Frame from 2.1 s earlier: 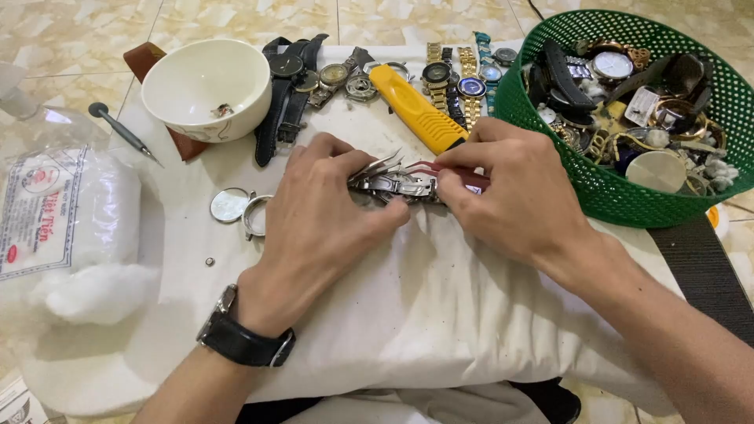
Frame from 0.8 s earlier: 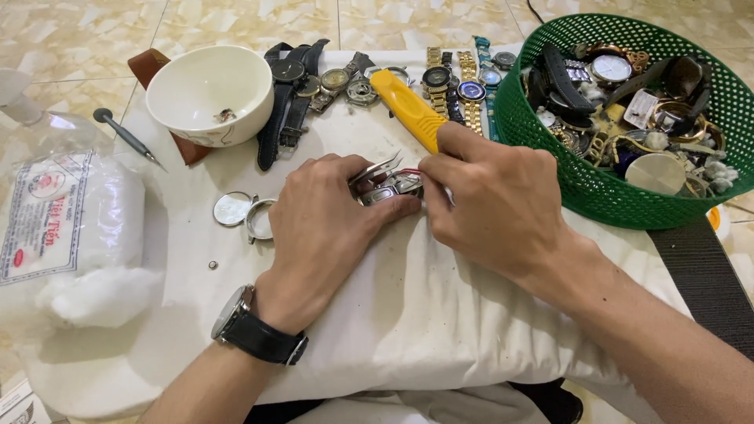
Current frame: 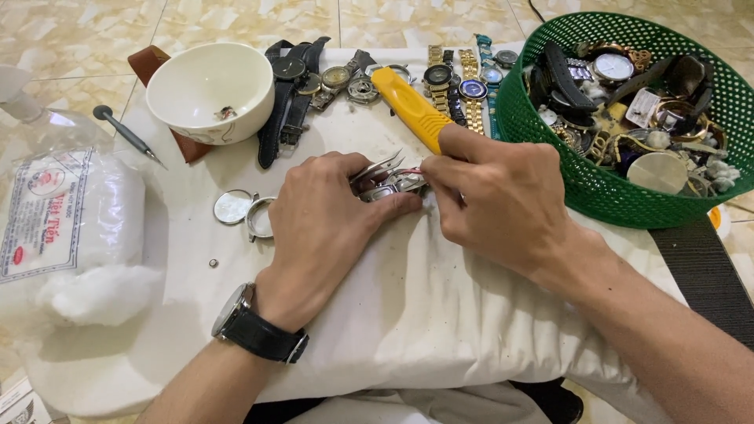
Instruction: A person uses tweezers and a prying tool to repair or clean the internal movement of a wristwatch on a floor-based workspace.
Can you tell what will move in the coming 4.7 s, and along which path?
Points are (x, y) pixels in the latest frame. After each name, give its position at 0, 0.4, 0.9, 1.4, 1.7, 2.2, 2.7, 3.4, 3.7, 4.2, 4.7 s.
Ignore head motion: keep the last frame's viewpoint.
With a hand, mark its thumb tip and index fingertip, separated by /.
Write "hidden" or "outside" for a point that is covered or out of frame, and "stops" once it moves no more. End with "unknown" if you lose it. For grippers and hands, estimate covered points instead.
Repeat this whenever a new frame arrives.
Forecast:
right hand: (441, 172)/(428, 171) (440, 164)/(433, 163) (433, 167)/(430, 167) (435, 173)/(430, 174) (433, 175)/(426, 173) (433, 170)/(431, 166) (434, 170)/(430, 167) (435, 170)/(431, 170) (436, 171)/(434, 179) (439, 156)/(431, 167) (427, 164)/(423, 158)

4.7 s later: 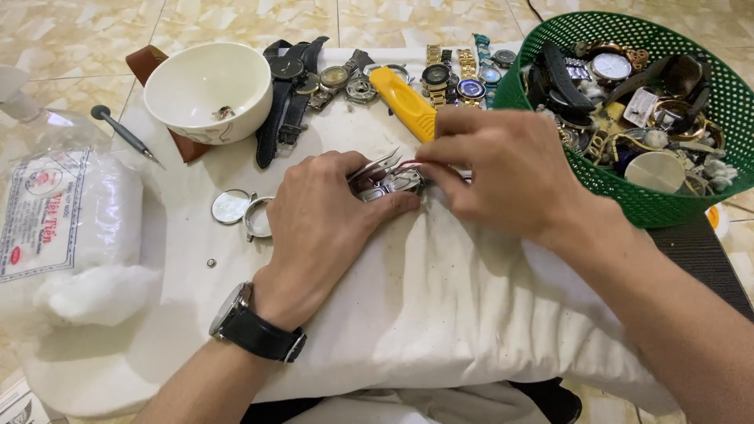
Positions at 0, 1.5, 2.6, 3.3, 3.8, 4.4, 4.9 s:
red curved tweezers: (422, 163) (416, 168) (419, 168) (420, 168) (419, 167) (440, 169) (425, 168)

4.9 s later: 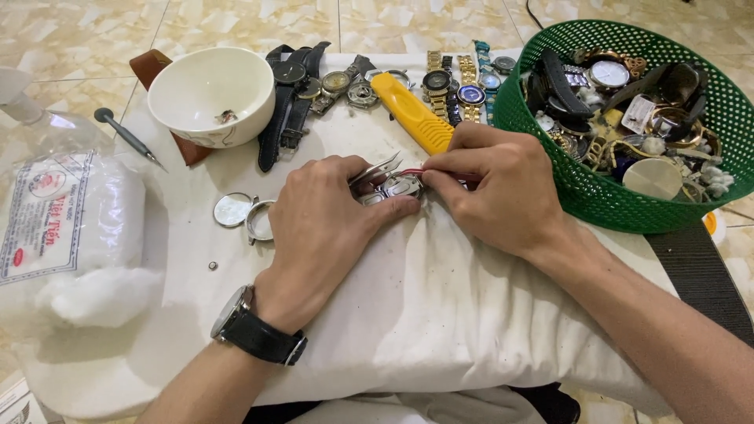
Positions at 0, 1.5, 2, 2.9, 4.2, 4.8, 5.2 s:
red curved tweezers: (424, 173) (418, 171) (428, 157) (414, 161) stops
left hand: (416, 208)/(369, 194) (417, 205)/(368, 197) (405, 210)/(372, 187) (406, 210)/(369, 191) (407, 214)/(372, 190) stops
right hand: (434, 172)/(422, 165) (431, 172)/(426, 167) (433, 161)/(432, 150) (428, 158)/(427, 154) (421, 163)/(429, 161) stops

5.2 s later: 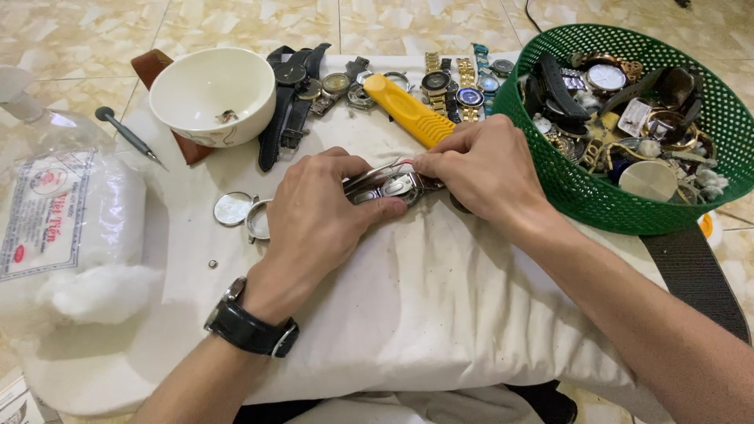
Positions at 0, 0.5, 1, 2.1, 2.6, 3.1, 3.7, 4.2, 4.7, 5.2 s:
red curved tweezers: (408, 161) (407, 162) (406, 161) (419, 158) (423, 153) (435, 165) (414, 162) (413, 123) (414, 123) (409, 132)
silver curved tweezers: (370, 175) (370, 176) (369, 175) (367, 179) (362, 164) (358, 168) (369, 153) (374, 139) (372, 139) (376, 147)
left hand: (402, 215)/(373, 190) (401, 213)/(370, 195) (400, 212)/(369, 194) (382, 194)/(371, 184) (398, 199)/(383, 186) (381, 193)/(369, 189) (362, 154)/(363, 175) (370, 145)/(375, 150) (368, 147)/(370, 149) (370, 154)/(370, 159)
right hand: (420, 161)/(429, 161) (417, 161)/(428, 160) (413, 159)/(426, 158) (426, 163)/(429, 160) (430, 156)/(431, 158) (421, 162)/(416, 157) (419, 160)/(417, 157) (426, 132)/(417, 139) (426, 134)/(420, 139) (420, 139)/(416, 145)

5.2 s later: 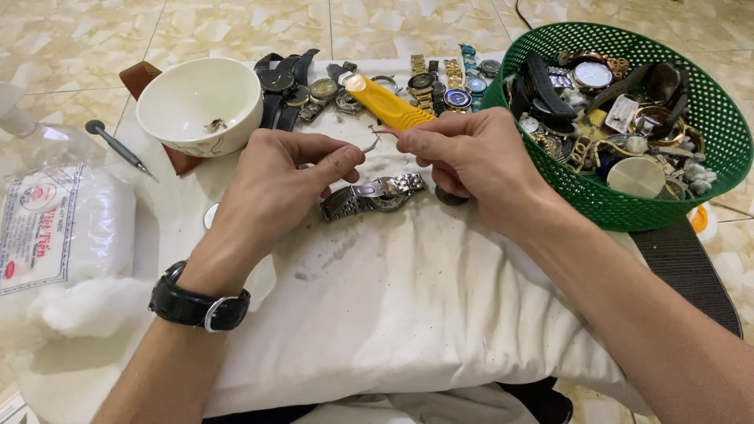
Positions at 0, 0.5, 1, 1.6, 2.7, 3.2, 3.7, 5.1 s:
red curved tweezers: (396, 134) (396, 139) (396, 136) (394, 140) (394, 144) (395, 129) (394, 134) (420, 115)
left hand: (357, 158)/(358, 162) (355, 163)/(355, 167) (352, 161)/(354, 161) (348, 153)/(350, 160) (348, 162)/(347, 158) (349, 153)/(352, 145) (352, 154)/(358, 150) (359, 158)/(367, 154)

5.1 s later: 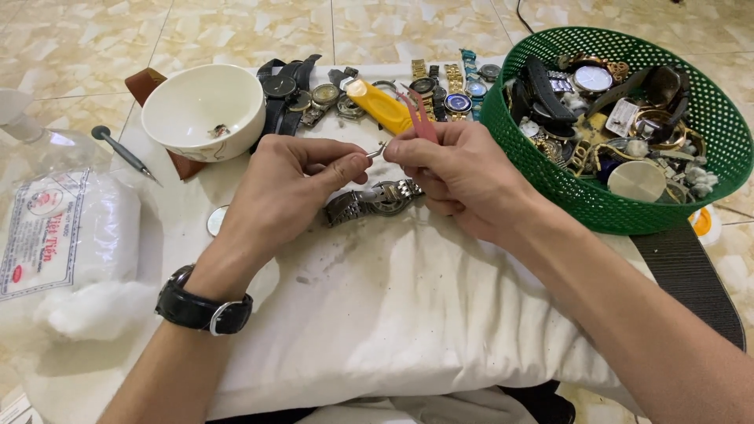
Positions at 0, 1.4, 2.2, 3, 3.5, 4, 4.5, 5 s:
red curved tweezers: (421, 120) (410, 115) (400, 131) (399, 132) (401, 134) (405, 133) (408, 128) (437, 167)
silver curved tweezers: (369, 154) (369, 177) stops
left hand: (361, 163)/(368, 158) (377, 123)/(389, 121) (377, 135)/(389, 123) (377, 137)/(391, 128) (378, 137)/(392, 129) (381, 137)/(396, 131) (376, 132)/(390, 126) (361, 153)/(352, 151)
right hand: (394, 151)/(403, 162) (423, 128)/(411, 121) (410, 139)/(408, 132) (408, 143)/(405, 132) (409, 145)/(407, 136) (411, 142)/(409, 137) (414, 136)/(414, 136) (407, 205)/(406, 169)

